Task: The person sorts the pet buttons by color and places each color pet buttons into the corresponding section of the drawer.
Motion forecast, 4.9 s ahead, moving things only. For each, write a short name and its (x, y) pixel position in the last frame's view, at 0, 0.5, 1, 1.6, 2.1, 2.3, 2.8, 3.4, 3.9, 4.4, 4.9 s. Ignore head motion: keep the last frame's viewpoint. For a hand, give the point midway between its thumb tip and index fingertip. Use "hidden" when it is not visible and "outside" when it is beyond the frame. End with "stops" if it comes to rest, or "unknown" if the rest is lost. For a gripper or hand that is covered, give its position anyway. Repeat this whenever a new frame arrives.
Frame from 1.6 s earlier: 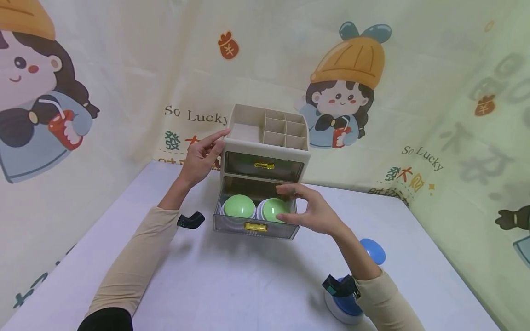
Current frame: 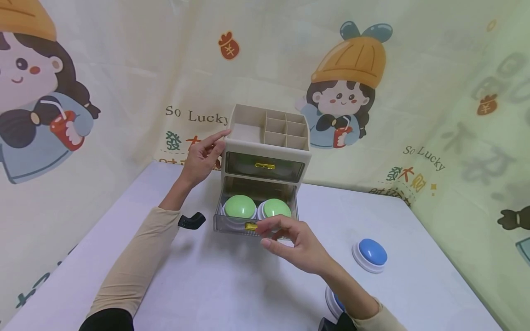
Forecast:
translucent drawer with yellow handle: (256, 221) (256, 221) (256, 221) (257, 220) (260, 210) (260, 204) (260, 194) (261, 189) stops
right hand: (260, 239) (247, 259) (249, 249) (251, 233) (256, 219) (256, 212) (256, 199) (257, 192) (250, 205) (252, 211) (254, 211)

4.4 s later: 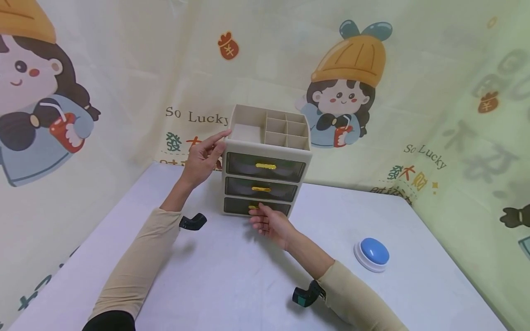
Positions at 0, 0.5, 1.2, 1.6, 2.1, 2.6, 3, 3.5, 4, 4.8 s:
translucent drawer with yellow handle: (257, 208) (257, 208) (255, 218) (255, 227) (254, 233) stops
right hand: (253, 211) (255, 211) (253, 228) (252, 240) (251, 251) (254, 267) (271, 267) (299, 266) (329, 253) (359, 244)

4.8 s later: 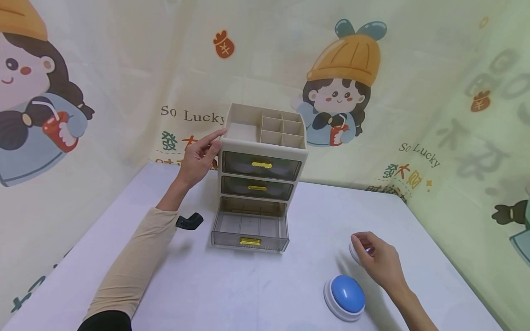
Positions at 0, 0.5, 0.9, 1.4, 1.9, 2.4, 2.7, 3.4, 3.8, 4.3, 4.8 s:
blue pet button: (363, 249) (363, 249) (363, 249) (367, 251) (368, 247) (363, 241) (357, 244) (341, 251) (329, 261) (314, 253) (303, 243)
right hand: (355, 242) (364, 244) (367, 245) (365, 248) (366, 244) (363, 238) (355, 242) (337, 251) (324, 261) (310, 256) (299, 244)

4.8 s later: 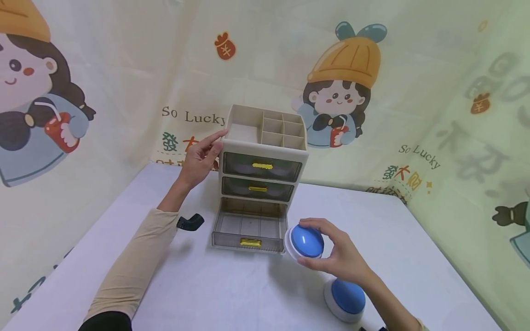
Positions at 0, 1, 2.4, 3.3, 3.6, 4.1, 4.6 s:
blue pet button: (304, 244) (280, 225) (245, 220) (238, 222) stops
right hand: (300, 245) (275, 224) (238, 215) (232, 217) (233, 215) (237, 226) (250, 234)

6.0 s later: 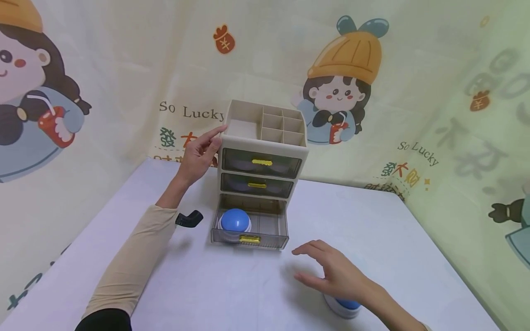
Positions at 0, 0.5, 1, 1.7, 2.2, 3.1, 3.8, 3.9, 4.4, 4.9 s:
blue pet button: (344, 299) (344, 299) (344, 299) (341, 293) (346, 287) (319, 289) (322, 240) (318, 237) (302, 227) (286, 218)
right hand: (294, 269) (314, 279) (325, 289) (326, 293) (334, 282) (307, 288) (311, 237) (307, 235) (290, 227) (273, 218)

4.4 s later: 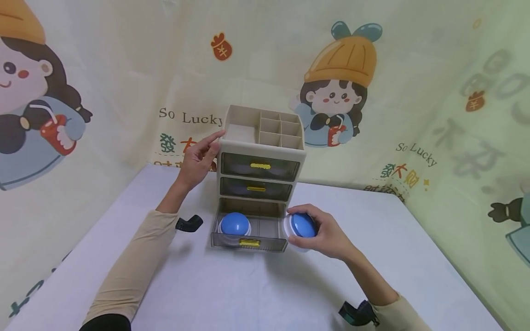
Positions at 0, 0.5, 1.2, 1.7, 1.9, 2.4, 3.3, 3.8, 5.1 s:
translucent drawer with yellow handle: (249, 234) (249, 234) (249, 234) (249, 234) (249, 234) (249, 234) (249, 234) (250, 234) (253, 218)
blue pet button: (300, 229) (285, 220) (271, 218) (266, 224) stops
right hand: (289, 229) (272, 220) (257, 219) (253, 221) (254, 220) (252, 227) (242, 260) (245, 251) (251, 226)

